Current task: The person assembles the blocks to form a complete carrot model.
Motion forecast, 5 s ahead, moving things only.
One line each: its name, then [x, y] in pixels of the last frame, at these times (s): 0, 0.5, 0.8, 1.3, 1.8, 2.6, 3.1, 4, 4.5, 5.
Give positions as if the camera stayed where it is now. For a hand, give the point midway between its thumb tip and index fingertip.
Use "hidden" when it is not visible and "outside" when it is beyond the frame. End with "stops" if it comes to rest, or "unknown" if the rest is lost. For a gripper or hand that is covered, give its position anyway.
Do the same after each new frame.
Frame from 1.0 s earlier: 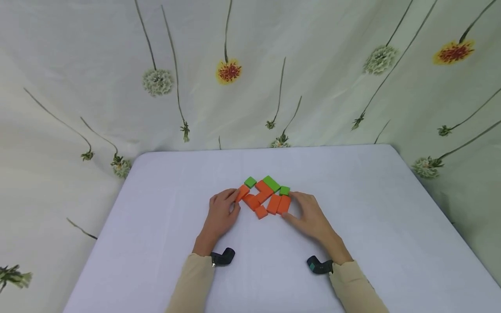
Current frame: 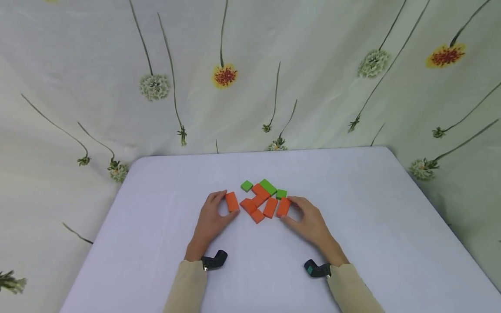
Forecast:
orange rectangular block: [232, 202] [242, 221] [250, 231] [253, 235] stops
orange rectangular block: [283, 208] [280, 215] [275, 224] [268, 231] [264, 234] stops
orange rectangular block: [270, 208] [270, 208] [270, 208] [270, 208] [270, 208] [270, 208] [270, 208] [275, 228] [272, 234] [269, 235]
left hand: [223, 202] [237, 220] [244, 230] [247, 235] stops
right hand: [274, 208] [270, 215] [265, 224] [258, 232] [255, 235] [263, 210] [262, 209] [268, 228] [267, 234] [264, 226]

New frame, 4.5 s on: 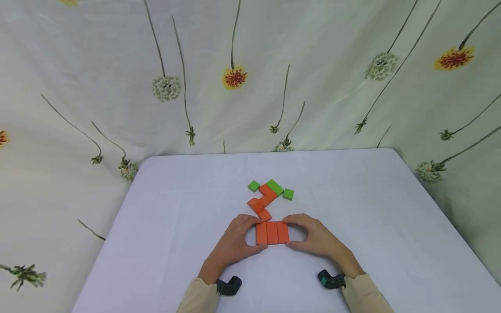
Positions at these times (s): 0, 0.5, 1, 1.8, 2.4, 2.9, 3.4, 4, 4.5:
orange square block: [265, 215] [265, 215] [265, 215] [264, 215] [272, 216] [272, 234] [271, 249] stops
right hand: [274, 233] [272, 225] [259, 213] [256, 214] [264, 215] [264, 232] [261, 248] [260, 251] [261, 240]

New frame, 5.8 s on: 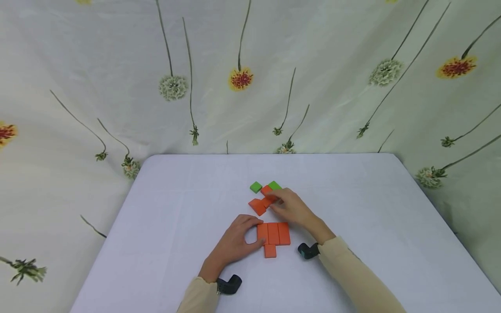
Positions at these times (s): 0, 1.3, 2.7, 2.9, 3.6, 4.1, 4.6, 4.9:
orange square block: [267, 202] [271, 208] [283, 238] [283, 243] [281, 251] stops
right hand: [258, 201] [260, 208] [269, 239] [270, 244] [267, 251] [269, 252] [268, 232] [268, 213]

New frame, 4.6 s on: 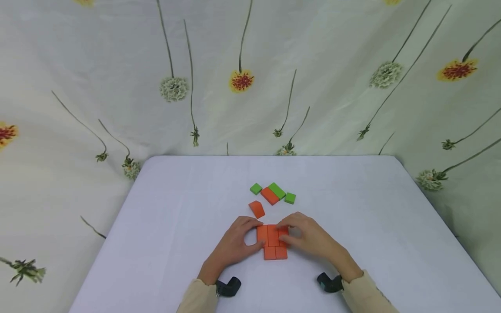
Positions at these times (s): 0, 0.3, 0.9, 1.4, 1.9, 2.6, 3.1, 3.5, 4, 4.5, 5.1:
orange rectangular block: [270, 196] [270, 196] [270, 196] [269, 197] [270, 202] [273, 204] [276, 205] [279, 212] [279, 223] [280, 241] [278, 263]
right hand: [268, 233] [268, 215] [265, 204] [264, 206] [265, 210] [268, 207] [271, 208] [274, 214] [276, 225] [277, 241] [275, 262]

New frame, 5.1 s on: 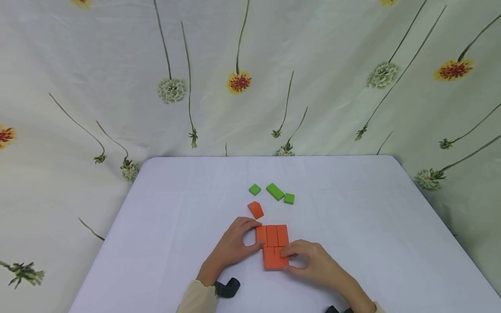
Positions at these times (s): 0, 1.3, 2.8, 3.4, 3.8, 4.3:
orange triangular block: [256, 210] [256, 210] [256, 210] [258, 211] [265, 210] [268, 210]
right hand: [274, 263] [272, 266] [255, 208] [252, 211] [256, 212] [261, 211]

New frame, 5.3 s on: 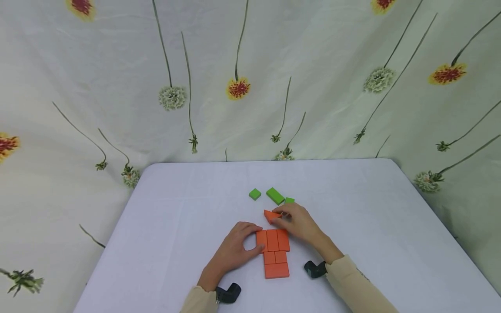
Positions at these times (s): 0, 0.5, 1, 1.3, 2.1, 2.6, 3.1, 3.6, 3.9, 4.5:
orange triangular block: [272, 217] [273, 216] [275, 228] [277, 241] [278, 276] [277, 282] stops
right hand: [262, 217] [264, 218] [268, 229] [268, 241] [269, 275] [269, 282] [270, 281] [270, 253] [271, 227] [272, 206]

